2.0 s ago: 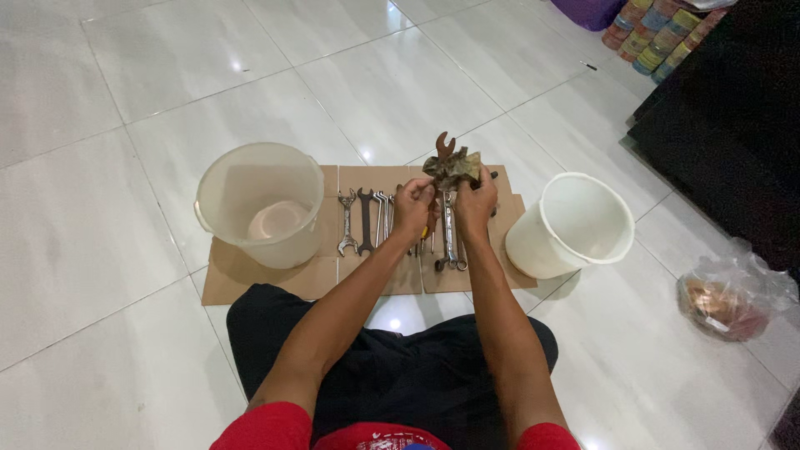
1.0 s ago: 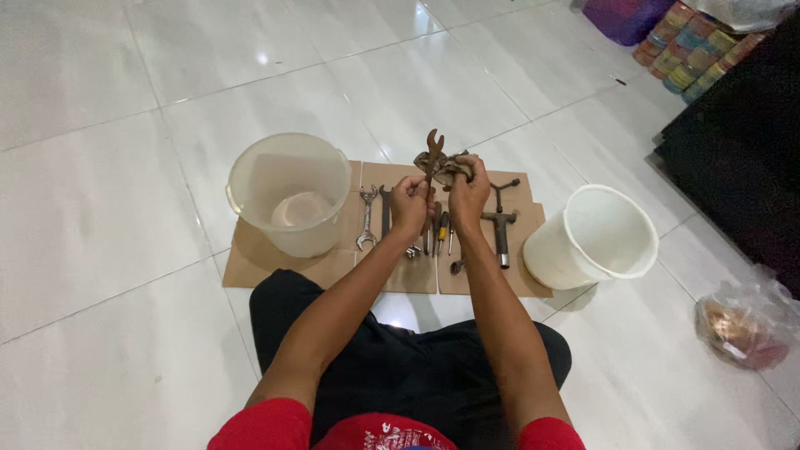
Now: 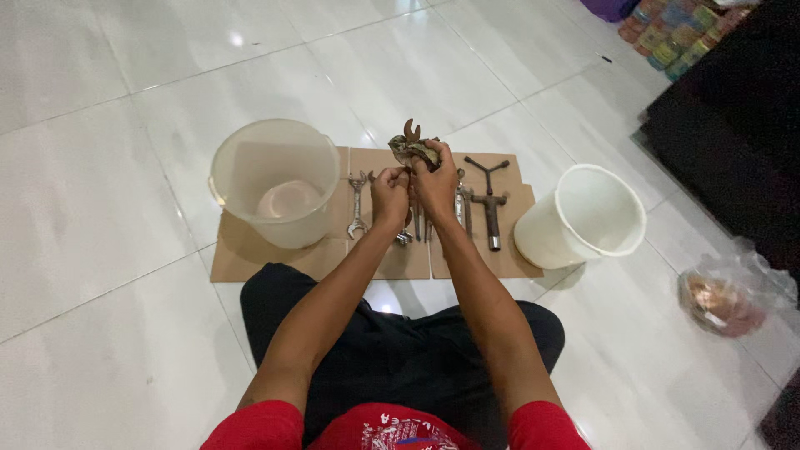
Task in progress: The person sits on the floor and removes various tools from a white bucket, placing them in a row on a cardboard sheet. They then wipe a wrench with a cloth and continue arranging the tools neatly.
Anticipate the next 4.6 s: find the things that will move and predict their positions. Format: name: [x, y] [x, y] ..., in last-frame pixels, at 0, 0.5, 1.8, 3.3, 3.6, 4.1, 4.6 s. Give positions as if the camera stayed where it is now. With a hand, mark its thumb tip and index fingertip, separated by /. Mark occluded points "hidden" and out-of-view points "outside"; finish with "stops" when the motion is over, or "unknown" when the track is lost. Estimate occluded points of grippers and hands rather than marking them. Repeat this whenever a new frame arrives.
rusty open-end wrench: [411, 166] [452, 173] [432, 172] [426, 162] [422, 165] [427, 161] [421, 158]
dirty olive cloth rag: [414, 150] [459, 157] [425, 157] [424, 137] [417, 157] [446, 125] [422, 149]
left hand: [405, 171]/[409, 171] [447, 178]/[451, 178] [428, 176]/[425, 170] [421, 178]/[428, 189] [420, 181]/[425, 184] [419, 175]/[432, 188] [411, 170]/[424, 182]
right hand: [416, 159]/[426, 144] [461, 164]/[473, 152] [429, 157]/[437, 154] [434, 169]/[426, 137] [435, 178]/[421, 155] [448, 131]/[458, 125] [423, 156]/[432, 150]

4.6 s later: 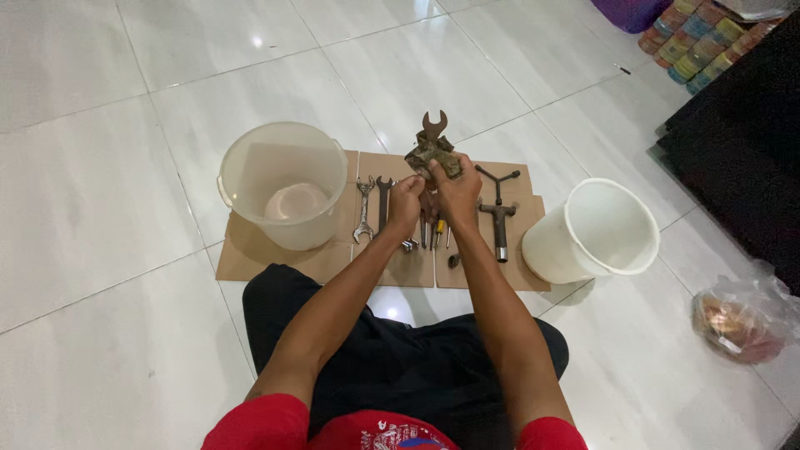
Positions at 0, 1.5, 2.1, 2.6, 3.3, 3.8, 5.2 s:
rusty open-end wrench: [431, 165] [435, 173] [442, 172] [441, 165] [441, 161] [439, 158] [435, 149]
dirty olive cloth rag: [432, 156] [446, 147] [458, 140] [484, 135] [441, 157] [458, 153] [481, 146]
left hand: [421, 176]/[433, 189] [421, 187]/[436, 198] [439, 191]/[445, 191] [435, 190]/[443, 190] [439, 185]/[444, 190] [440, 179]/[445, 177] [433, 161]/[420, 165]
right hand: [433, 163]/[442, 158] [444, 154]/[436, 151] [448, 145]/[453, 142] [481, 137]/[481, 139] [436, 159]/[440, 157] [456, 153]/[460, 153] [463, 157]/[471, 153]

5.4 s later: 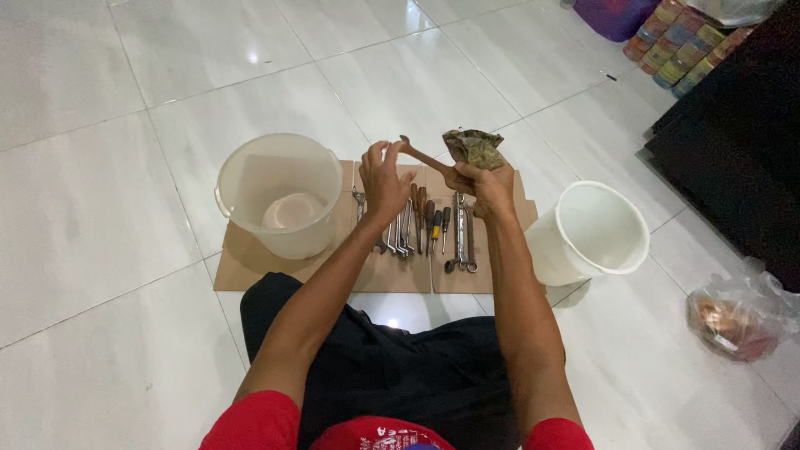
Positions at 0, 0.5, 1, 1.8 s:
dirty olive cloth rag: [475, 149] [475, 150] [514, 140] [455, 129]
left hand: [413, 174]/[401, 146] [405, 169]/[409, 161] [420, 182]/[420, 187] [434, 185]/[438, 191]
right hand: [460, 166]/[467, 161] [464, 163]/[463, 163] [521, 135]/[500, 141] [448, 145]/[464, 132]

